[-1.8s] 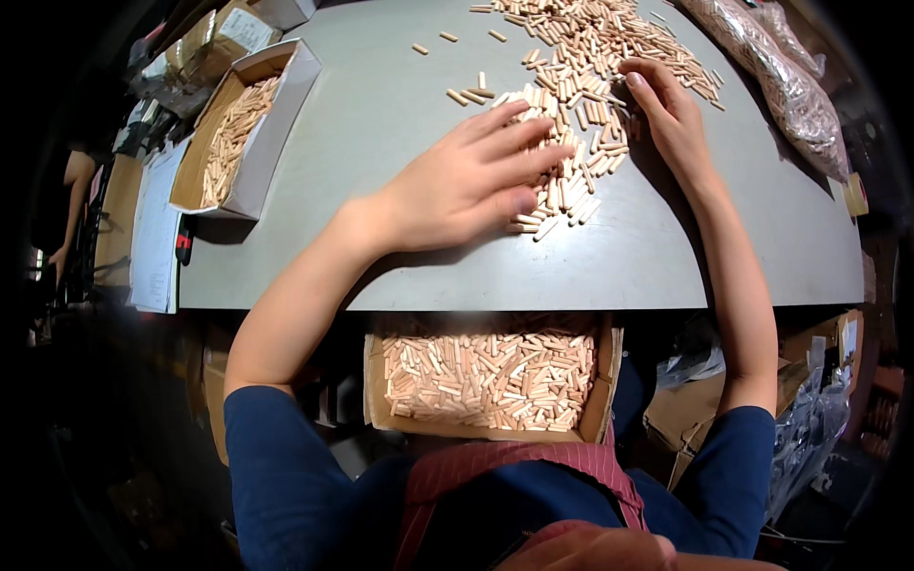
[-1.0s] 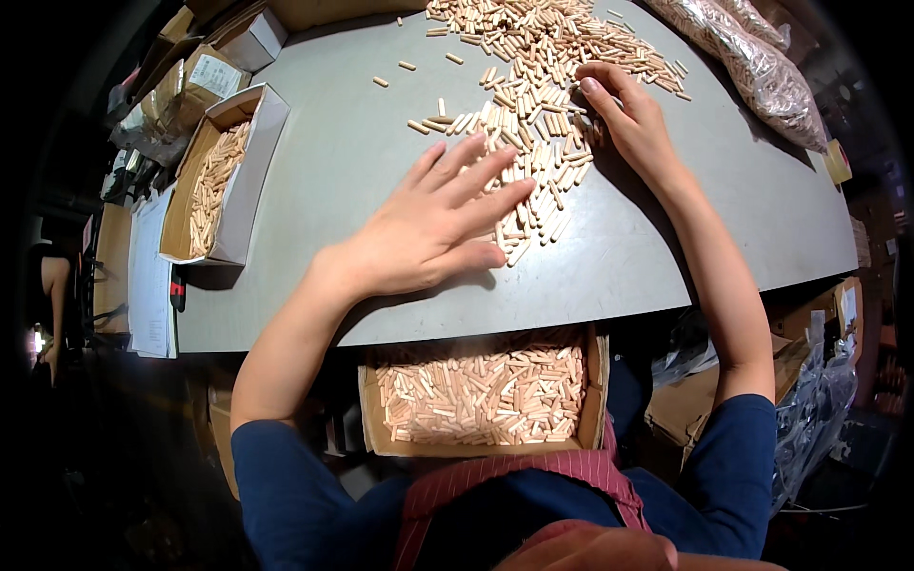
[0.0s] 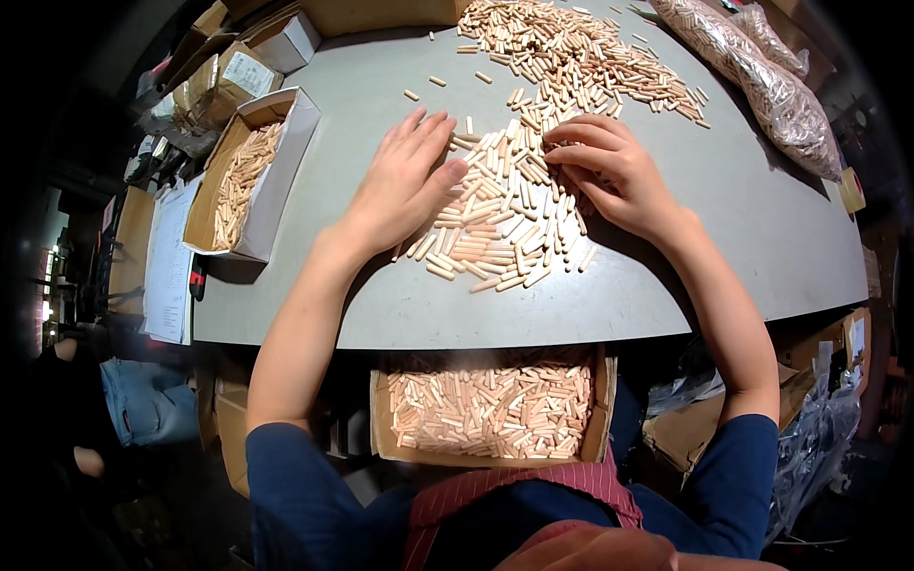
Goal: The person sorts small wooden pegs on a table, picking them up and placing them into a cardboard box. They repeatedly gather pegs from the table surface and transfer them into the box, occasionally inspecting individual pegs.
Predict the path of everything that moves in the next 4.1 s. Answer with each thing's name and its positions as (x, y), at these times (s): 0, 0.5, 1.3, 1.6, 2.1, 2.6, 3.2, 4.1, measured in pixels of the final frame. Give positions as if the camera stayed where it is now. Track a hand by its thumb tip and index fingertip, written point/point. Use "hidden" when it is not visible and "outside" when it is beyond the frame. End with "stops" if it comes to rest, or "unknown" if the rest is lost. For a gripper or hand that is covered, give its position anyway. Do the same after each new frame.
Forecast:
batch of small wooden pegs: (500, 208) (508, 208) (507, 210) (507, 210) (525, 222) (525, 225) (524, 215) (512, 210)
left hand: (455, 165)/(451, 121) (458, 172)/(450, 127) (455, 174)/(447, 129) (470, 177)/(470, 125) (509, 218)/(505, 205) (511, 225)/(504, 215) (490, 198)/(492, 204) (470, 186)/(463, 150)
right hand: (576, 168)/(553, 156) (594, 149)/(578, 138) (569, 168)/(566, 164) (565, 162)/(561, 159) (543, 191)/(549, 193) (540, 192)/(540, 196) (567, 150)/(558, 171) (587, 131)/(587, 130)

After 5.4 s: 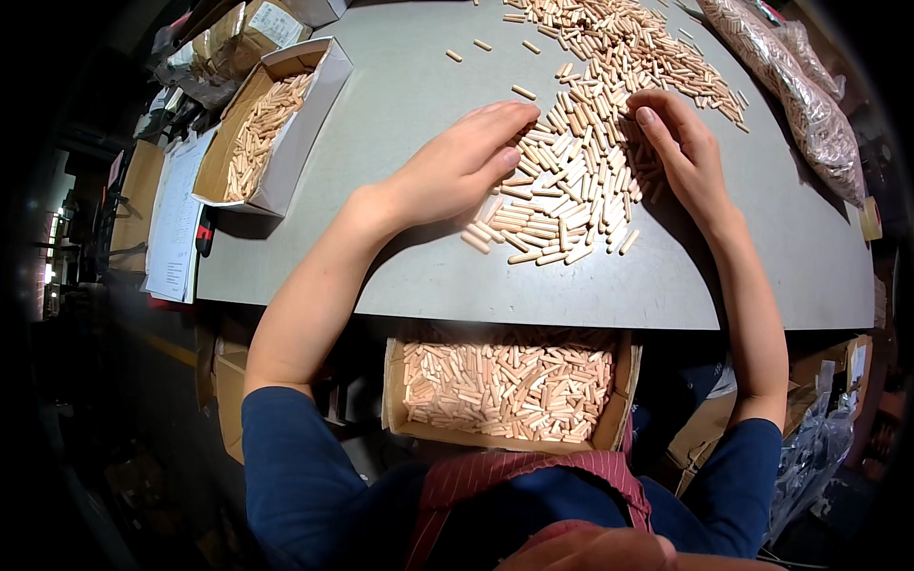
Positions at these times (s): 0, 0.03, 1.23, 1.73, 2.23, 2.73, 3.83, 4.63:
batch of small wooden pegs: (561, 188) (562, 189) (558, 213) (558, 213) (559, 210) (559, 209) (572, 207) (564, 193)
left hand: (517, 156)/(536, 111) (516, 154)/(534, 110) (478, 98)/(494, 90) (477, 118)/(490, 108) (475, 203)/(480, 187) (421, 86)/(416, 82) (518, 196)/(523, 188) (469, 101)/(464, 69)
right hand: (642, 113)/(634, 103) (643, 113)/(635, 102) (649, 116)/(644, 92) (690, 255)/(688, 248) (656, 289)/(633, 273) (664, 256)/(633, 235) (649, 157)/(634, 156) (668, 100)/(664, 84)

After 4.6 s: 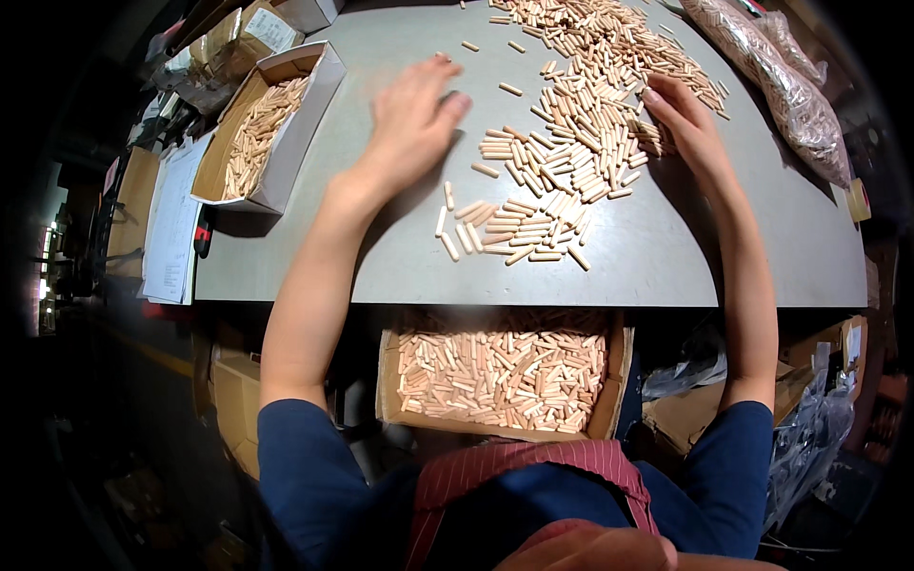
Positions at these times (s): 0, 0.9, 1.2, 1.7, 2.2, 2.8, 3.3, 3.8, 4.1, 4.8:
batch of small wooden pegs: (550, 186) (548, 191) (552, 193) (548, 195) (555, 193) (554, 197) (546, 194) (569, 202) stops
left hand: (456, 99)/(450, 69) (511, 148)/(523, 101) (511, 138)/(527, 111) (489, 118)/(480, 79) (509, 109)/(507, 72) (516, 139)/(537, 124) (503, 112)/(523, 113) (529, 189)/(561, 156) (523, 173)/(550, 128) (524, 189)/(550, 135)
right hand: (648, 91)/(644, 77) (620, 111)/(627, 90) (609, 118)/(587, 95) (632, 91)/(609, 90) (647, 85)/(597, 84) (606, 153)/(591, 138) (605, 147)/(579, 125) (618, 121)/(599, 105) (610, 131)/(593, 106) (630, 97)/(609, 96)

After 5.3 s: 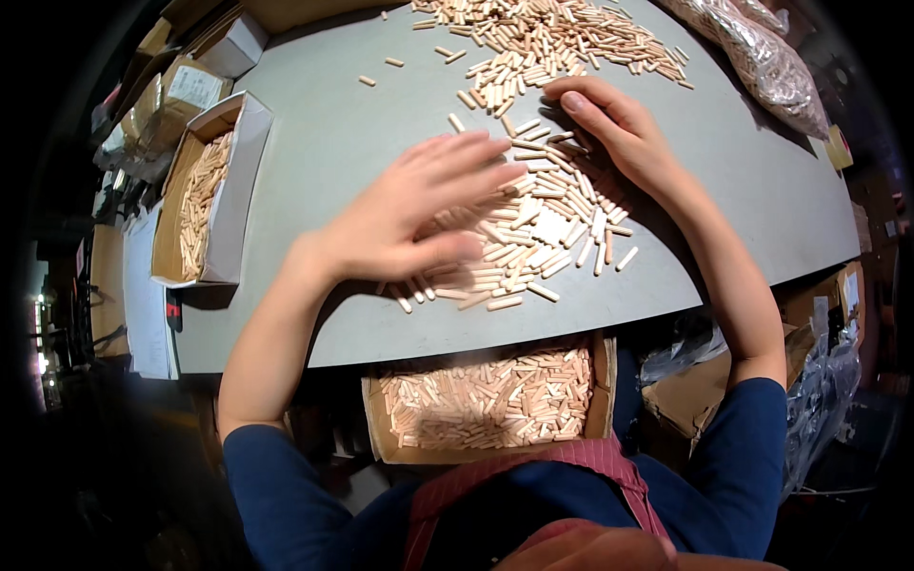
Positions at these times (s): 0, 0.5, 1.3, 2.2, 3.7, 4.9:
batch of small wooden pegs: (531, 221) (490, 220) (497, 220) (497, 220) (497, 220) (506, 235)
left hand: (480, 256)/(511, 159) (433, 129)/(441, 95) (432, 134)/(450, 107) (379, 95)/(419, 98) (431, 171)/(449, 122) (296, 265)/(363, 219)
right hand: (568, 99)/(551, 97) (543, 149)/(516, 112) (598, 72)/(569, 89) (594, 78)/(564, 89) (568, 132)/(551, 112) (592, 84)/(565, 84)

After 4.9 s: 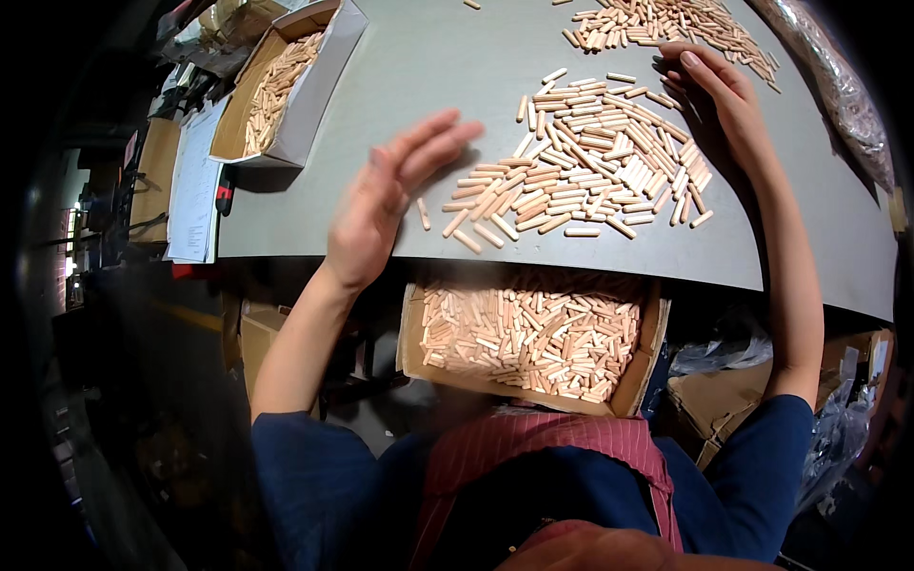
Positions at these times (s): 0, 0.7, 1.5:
left hand: (378, 139)/(451, 119) (448, 195)/(474, 138) (445, 186)/(462, 149)

